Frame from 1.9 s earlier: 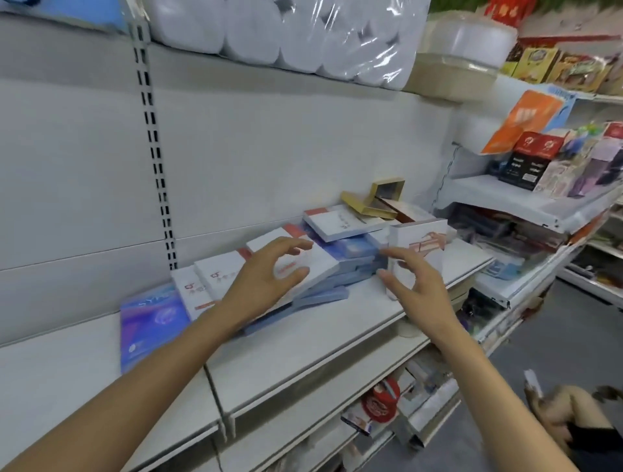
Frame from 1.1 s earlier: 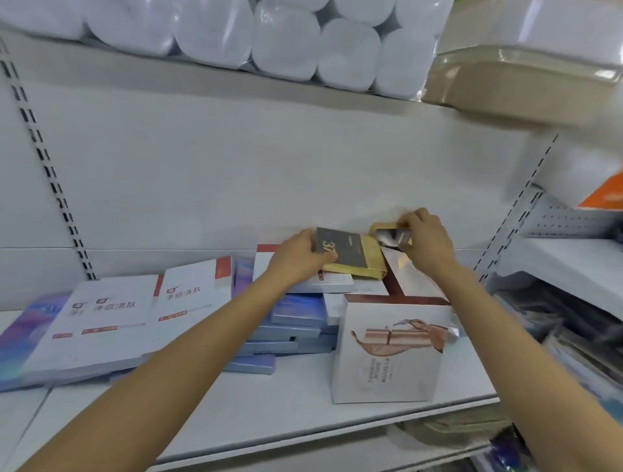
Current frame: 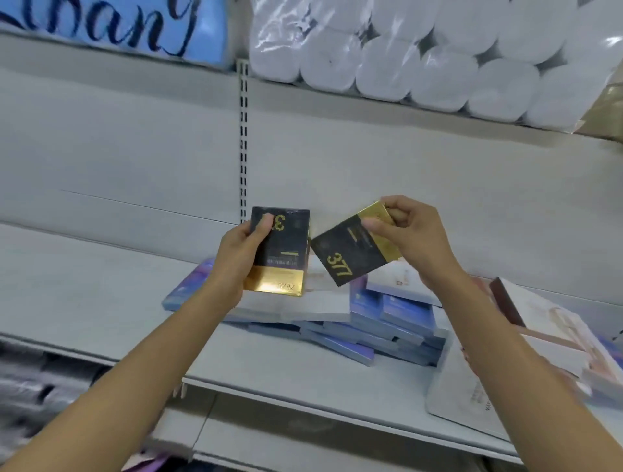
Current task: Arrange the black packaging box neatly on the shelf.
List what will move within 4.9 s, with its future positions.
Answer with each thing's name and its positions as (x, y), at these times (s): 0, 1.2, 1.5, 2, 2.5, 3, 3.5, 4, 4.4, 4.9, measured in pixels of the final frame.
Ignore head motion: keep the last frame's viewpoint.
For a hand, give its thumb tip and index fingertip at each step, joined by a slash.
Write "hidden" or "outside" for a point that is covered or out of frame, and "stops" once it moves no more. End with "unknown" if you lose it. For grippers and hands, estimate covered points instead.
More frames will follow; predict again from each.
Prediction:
black and gold 377 box: (277, 250) outside outside outside outside outside outside outside outside outside
black and gold 377 box: (356, 243) outside outside outside outside outside outside outside outside outside
left hand: (271, 214)/(279, 226) outside outside outside outside outside outside outside outside outside
right hand: (366, 221)/(370, 210) outside outside outside outside outside outside outside outside outside

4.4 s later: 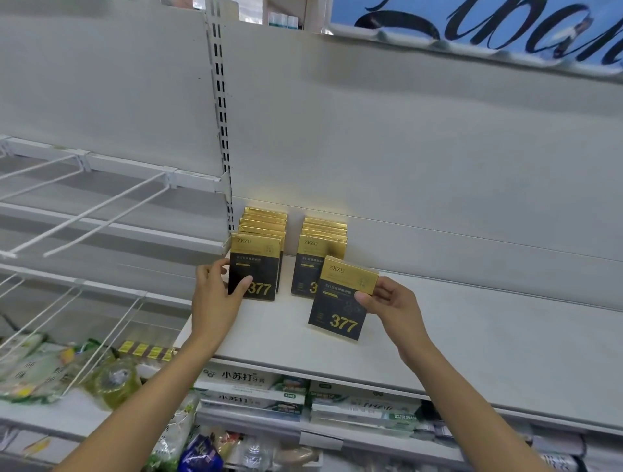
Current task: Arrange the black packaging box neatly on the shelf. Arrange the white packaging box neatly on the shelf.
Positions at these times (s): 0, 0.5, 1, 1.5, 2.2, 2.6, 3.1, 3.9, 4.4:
black and gold 377 box: (343, 298) (338, 289) (319, 278) stops
left hand: (249, 277)/(230, 262) (251, 276)/(235, 259) (251, 275)/(241, 252) (240, 271)/(232, 248) (507, 354)/(510, 328) outside outside outside outside
right hand: (358, 292)/(358, 280) (352, 283)/(354, 270) (331, 274)/(344, 256) (337, 275)/(344, 259) (548, 371)/(547, 342) outside outside outside outside

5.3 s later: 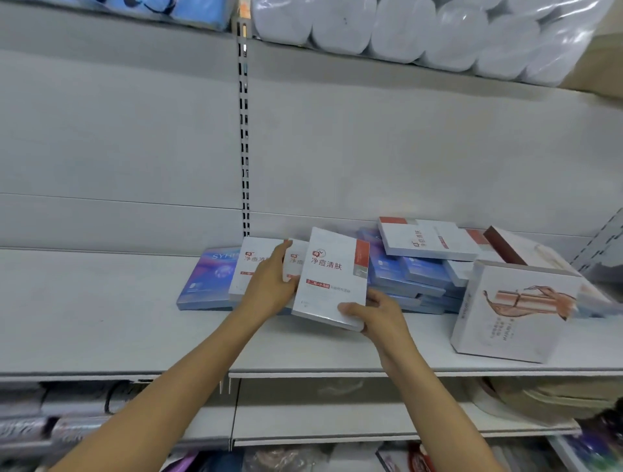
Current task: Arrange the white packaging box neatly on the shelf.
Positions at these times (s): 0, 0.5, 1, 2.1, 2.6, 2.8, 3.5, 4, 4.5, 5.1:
white box with red corner: (294, 265) (266, 284) (127, 279) outside outside outside outside outside outside outside
white box with red corner: (332, 278) (311, 286) (212, 266) outside outside outside outside outside outside outside
left hand: (304, 272)/(290, 239) (277, 279)/(273, 256) (106, 279)/(102, 262) outside outside outside outside outside outside outside
right hand: (339, 305)/(349, 290) (314, 321)/(319, 300) (221, 287)/(224, 261) outside outside outside outside outside outside outside

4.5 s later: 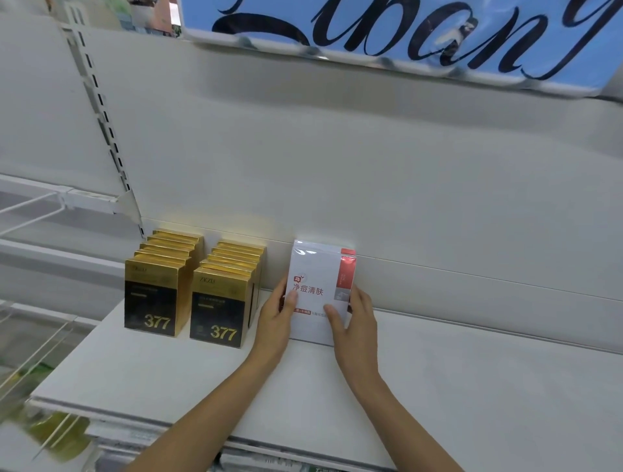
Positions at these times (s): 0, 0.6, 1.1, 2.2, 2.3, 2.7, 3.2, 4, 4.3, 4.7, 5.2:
white box with red corner: outside outside outside outside outside outside outside outside outside outside (489, 436)
left hand: (294, 290)/(294, 278) (374, 313)/(376, 291) outside outside outside outside outside outside outside outside outside
right hand: (329, 302)/(342, 282) (423, 332)/(425, 309) outside outside outside outside outside outside outside outside (536, 429)/(530, 420)

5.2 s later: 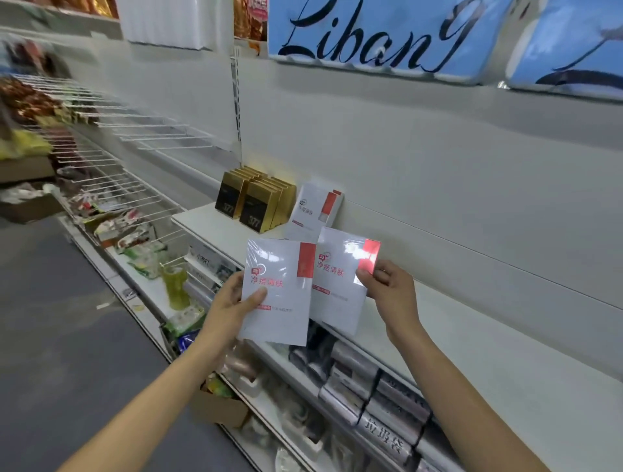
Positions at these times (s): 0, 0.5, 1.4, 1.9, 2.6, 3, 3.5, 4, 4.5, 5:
white box with red corner: (277, 291) (274, 241) (263, 227) (273, 224) (295, 218) (299, 222) (298, 220) (298, 218) (298, 218) hidden
white box with red corner: (341, 279) (320, 232) (305, 212) (310, 199) (315, 192) (315, 192) (315, 192) (315, 192) (315, 192) hidden
left hand: (268, 290)/(260, 274) (265, 236)/(263, 229) (255, 221)/(258, 213) (263, 217)/(267, 211) (282, 209)/(285, 193) (285, 219)/(293, 208) (283, 217)/(290, 206) (292, 219)/(302, 201) (391, 308)/(409, 291) outside
right hand: (360, 273)/(358, 267) (329, 227)/(331, 229) (310, 212)/(324, 205) (313, 208)/(325, 203) (302, 216)/(309, 213) (303, 217)/(323, 205) (299, 213)/(316, 204) (322, 232)/(334, 220) (414, 333)/(438, 313) outside

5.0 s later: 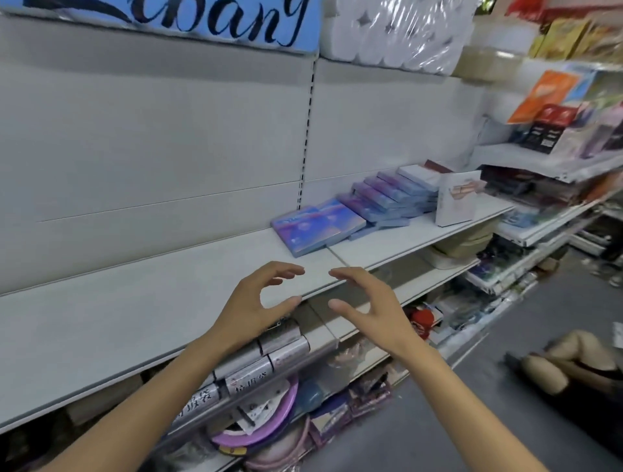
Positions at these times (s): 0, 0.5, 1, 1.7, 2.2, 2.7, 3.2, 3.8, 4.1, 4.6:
white box with red corner: (421, 176) (421, 176) (421, 176) (426, 172) (426, 170) (409, 164) (401, 163) (356, 204) (315, 263) (205, 402)
white box with rose-gold picture: (458, 199) (458, 199) (458, 199) (458, 199) (458, 198) (461, 189) (461, 194) (414, 201) (378, 233) (294, 309)
left hand: (300, 296)/(304, 272) (378, 237)/(382, 223) (431, 210)/(432, 198) (439, 176)/(423, 175) (438, 176)/(418, 156) (416, 166)/(409, 159) (410, 164)/(402, 158) (369, 204)/(356, 198) (326, 269)/(316, 261) (203, 428)/(178, 418)
right hand: (330, 299)/(331, 271) (402, 240)/(403, 224) (456, 204)/(454, 192) (483, 172)/(478, 171) (469, 184)/(469, 170) (472, 182)/(477, 166) (475, 178)/(473, 170) (428, 182)/(427, 173) (393, 210)/(391, 199) (295, 262)/(294, 256)

